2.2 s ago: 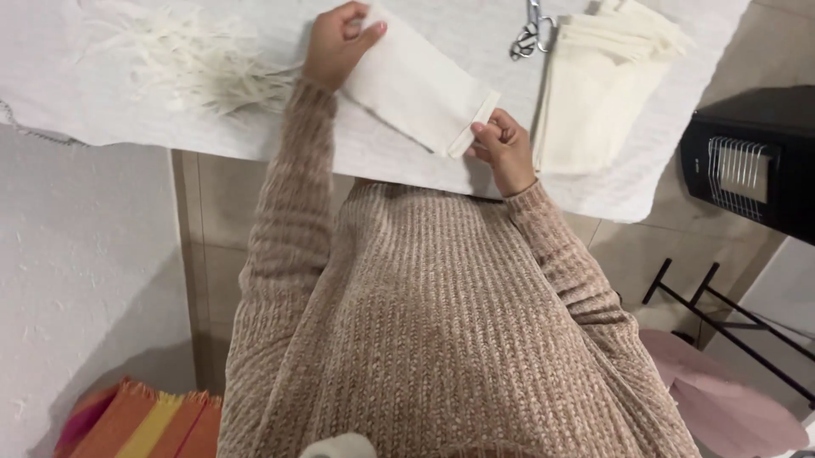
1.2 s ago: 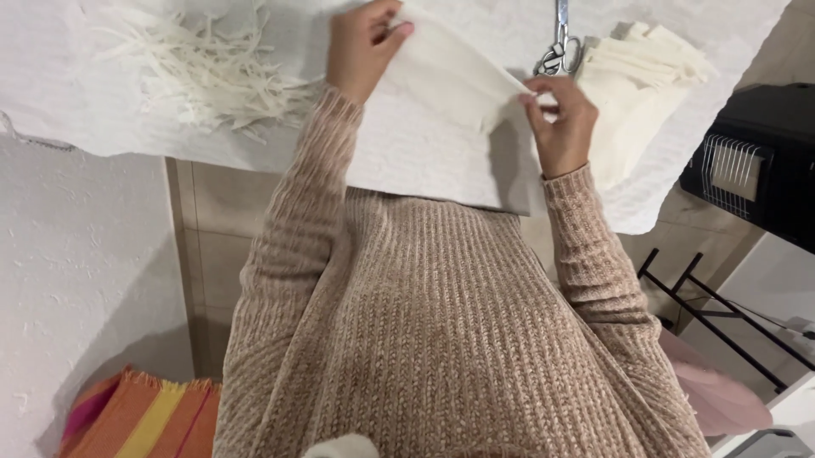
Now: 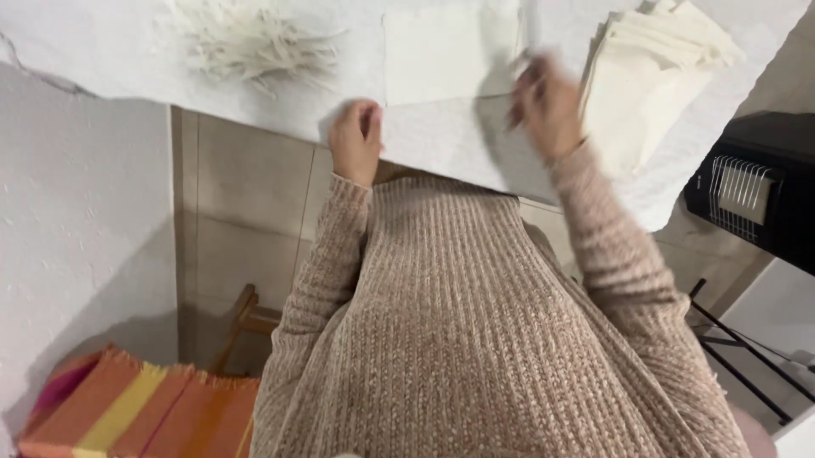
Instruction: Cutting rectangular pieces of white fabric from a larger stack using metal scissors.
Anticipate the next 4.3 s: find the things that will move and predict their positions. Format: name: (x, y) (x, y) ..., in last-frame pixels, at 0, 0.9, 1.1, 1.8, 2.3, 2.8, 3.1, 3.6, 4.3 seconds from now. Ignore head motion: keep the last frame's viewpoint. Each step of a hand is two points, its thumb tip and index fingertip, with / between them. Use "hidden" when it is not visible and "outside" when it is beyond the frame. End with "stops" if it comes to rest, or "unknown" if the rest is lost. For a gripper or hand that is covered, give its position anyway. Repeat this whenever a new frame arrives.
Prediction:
white rectangular fabric piece: (451, 53) (514, 91) (514, 94) (523, 106) stops
metal scissors: (528, 61) (465, 183) (462, 185) (472, 183) (474, 178) (475, 174) (477, 166) (475, 158) (477, 137)
left hand: (381, 114)/(376, 109) (439, 130)/(436, 134) (445, 143)/(443, 143) (449, 148)/(448, 146) (448, 152)/(450, 147) (451, 155)/(453, 148) (450, 150)/(448, 148) stops
right hand: (522, 75)/(514, 59) (442, 198)/(449, 189) (438, 202)/(450, 202) (438, 198)/(455, 207) (442, 192)/(455, 199) (442, 185)/(453, 193) (442, 173)/(456, 187) (443, 165)/(458, 178) (452, 149)/(457, 160)

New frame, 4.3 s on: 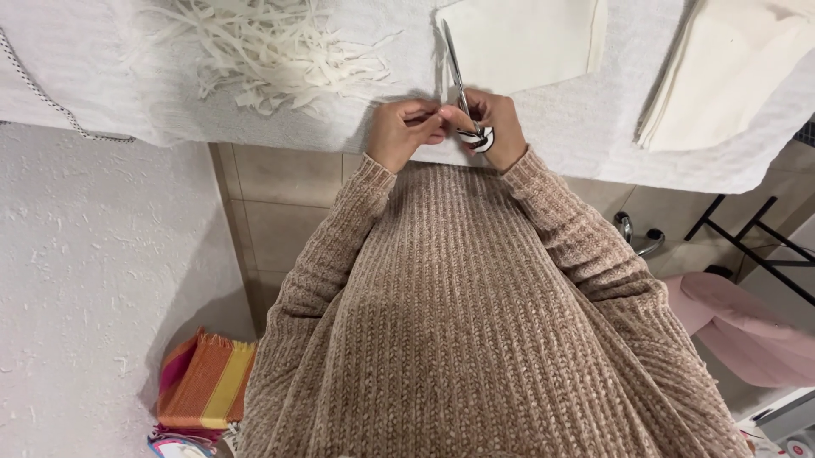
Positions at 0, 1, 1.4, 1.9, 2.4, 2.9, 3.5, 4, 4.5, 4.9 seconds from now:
white rectangular fabric piece: (523, 42) (516, 36) (520, 40) (503, 38) (470, 51) (479, 44) (479, 51) (482, 58) (449, 63) (450, 71)
metal scissors: (462, 99) (457, 95) (458, 89) (504, 87) (553, 15) (573, 3) (502, 155) (525, 160) (477, 176) (467, 174)
left hand: (439, 115)/(439, 110) (438, 42)/(438, 44) (437, 48)/(439, 47) (341, 65)/(335, 78) (430, 39)/(410, 8) (408, 25)/(406, 15) (409, 17)/(426, 24) (442, 73)/(423, 26) (430, 126)/(431, 126) (432, 131)/(429, 129)
right hand: (441, 111)/(451, 122) (431, 111)/(437, 107) (434, 102)/(439, 100) (494, 63)/(497, 56) (532, 2)/outside outside (483, 141)/(485, 139) (495, 167)/(509, 157) (461, 189)/(465, 183) (450, 197)/(461, 189)

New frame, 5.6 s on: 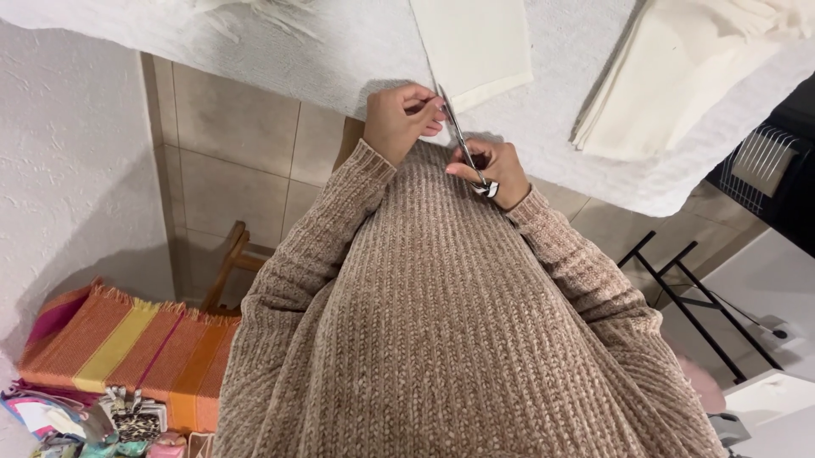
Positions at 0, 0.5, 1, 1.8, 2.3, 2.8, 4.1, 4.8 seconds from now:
white rectangular fabric piece: (474, 41) (475, 40) (476, 39) (480, 30) (454, 23) hidden (445, 51) (451, 49)
metal scissors: (466, 153) (463, 147) (458, 135) (466, 122) (559, 15) outside stops
left hand: (440, 106)/(437, 102) (441, 109)/(442, 104) (439, 107)/(442, 105) (419, 102)/(417, 102) outside unknown
right hand: (446, 172)/(456, 167) (445, 163)/(460, 161) (444, 139)/(453, 138) (458, 139)/(470, 131) (568, 45)/outside (483, 66)/(500, 60) (509, 37)/(536, 6) (529, 45)/(546, 28)

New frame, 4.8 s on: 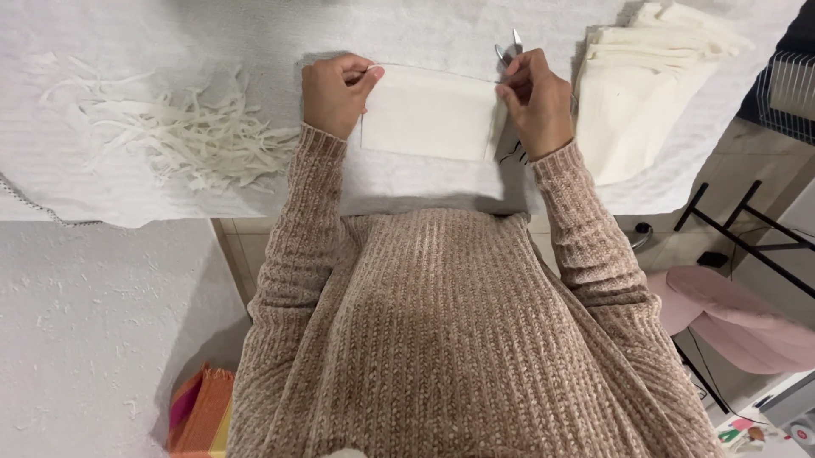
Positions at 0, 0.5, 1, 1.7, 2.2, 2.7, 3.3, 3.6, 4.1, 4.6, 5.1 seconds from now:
white rectangular fabric piece: (429, 112) (443, 116) (441, 95) (435, 102) (424, 104) (434, 111) (439, 109) (443, 109) (445, 105) (449, 106) (453, 107)
metal scissors: (513, 74) (513, 74) (513, 74) (530, 103) (433, 216) (421, 203) (422, 197) (424, 190) (426, 189) (429, 178) (427, 165)
left hand: (379, 72)/(373, 67) (388, 98)/(382, 94) (419, 167)/(419, 161) (411, 165)/(411, 162) (398, 156)/(397, 151) (407, 159)/(405, 154) (411, 158)/(409, 153) (414, 159)/(411, 155) (409, 137)/(408, 136) (413, 142)/(413, 138) (417, 146)/(416, 142)

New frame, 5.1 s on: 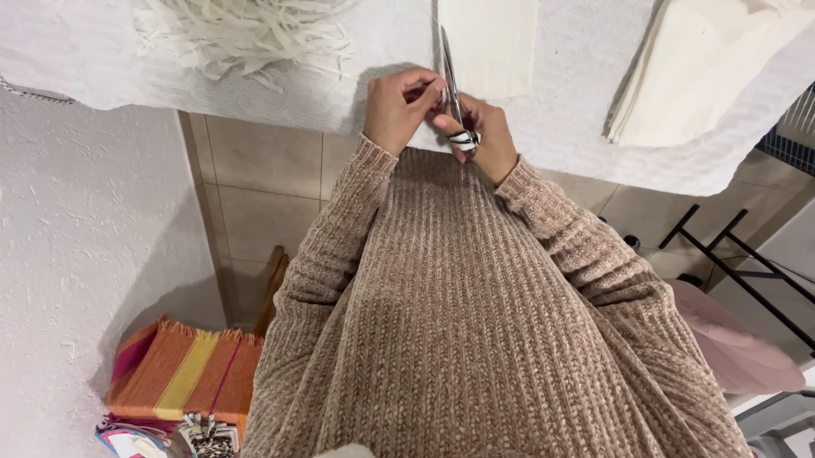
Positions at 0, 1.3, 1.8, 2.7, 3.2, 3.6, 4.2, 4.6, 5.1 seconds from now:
white rectangular fabric piece: (489, 43) (496, 31) (499, 25) (455, 1) (505, 17) outside outside outside outside
metal scissors: (455, 102) (461, 60) (460, 51) (552, 26) (583, 55) stops
white rectangular fabric piece: hidden hidden hidden hidden hidden hidden hidden (714, 99) (740, 105)
left hand: (440, 85)/(440, 81) (440, 103)/(441, 98) (445, 107)/(446, 102) outside (477, 11)/outside outside outside outside (650, 124)/(689, 36)
right hand: (437, 120)/(443, 127) (444, 79)/(446, 90) (441, 68)/(445, 80) (532, 52)/(551, 0) outside outside (706, 44)/(717, 30) (709, 27)/(723, 8) (712, 53)/(723, 55)

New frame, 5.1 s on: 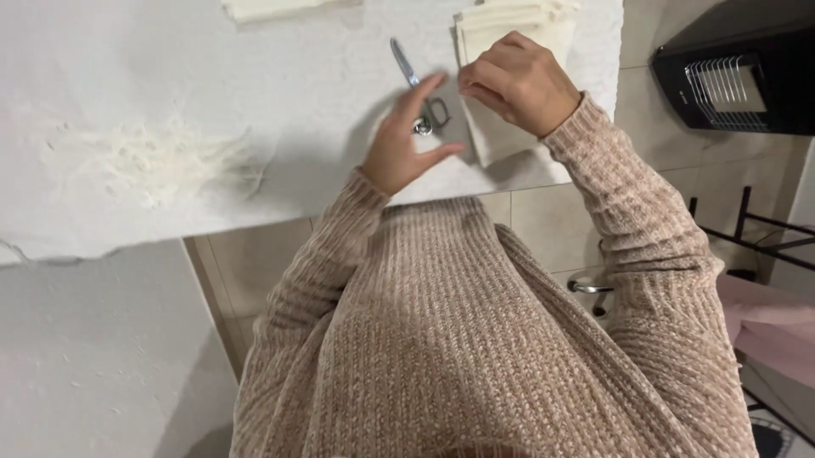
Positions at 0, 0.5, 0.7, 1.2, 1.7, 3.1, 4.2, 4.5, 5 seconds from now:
metal scissors: (418, 92) (418, 92) (418, 92) (406, 105) (371, 120) (308, 206) (289, 185) (285, 179) (286, 186)
white rectangular fabric piece: (507, 112) (352, 154) (327, 136) (318, 129) (314, 128) (340, 125) stops
left hand: (458, 145)/(437, 77) (296, 171)/(295, 153) (283, 149)/(274, 157) (279, 173)/(282, 173) (273, 175)/(283, 173) (294, 183)/(294, 180) (294, 184)/(295, 180) (291, 182)/(293, 178) (283, 150)/(281, 149)
right hand: (464, 83)/(469, 82) (406, 93)/(413, 85) (367, 82)/(371, 68) (406, 103)/(414, 90) (377, 129)/(361, 123) (293, 226)/(314, 226) (276, 198)/(293, 205) (271, 192)/(287, 200) (272, 202)/(286, 205)

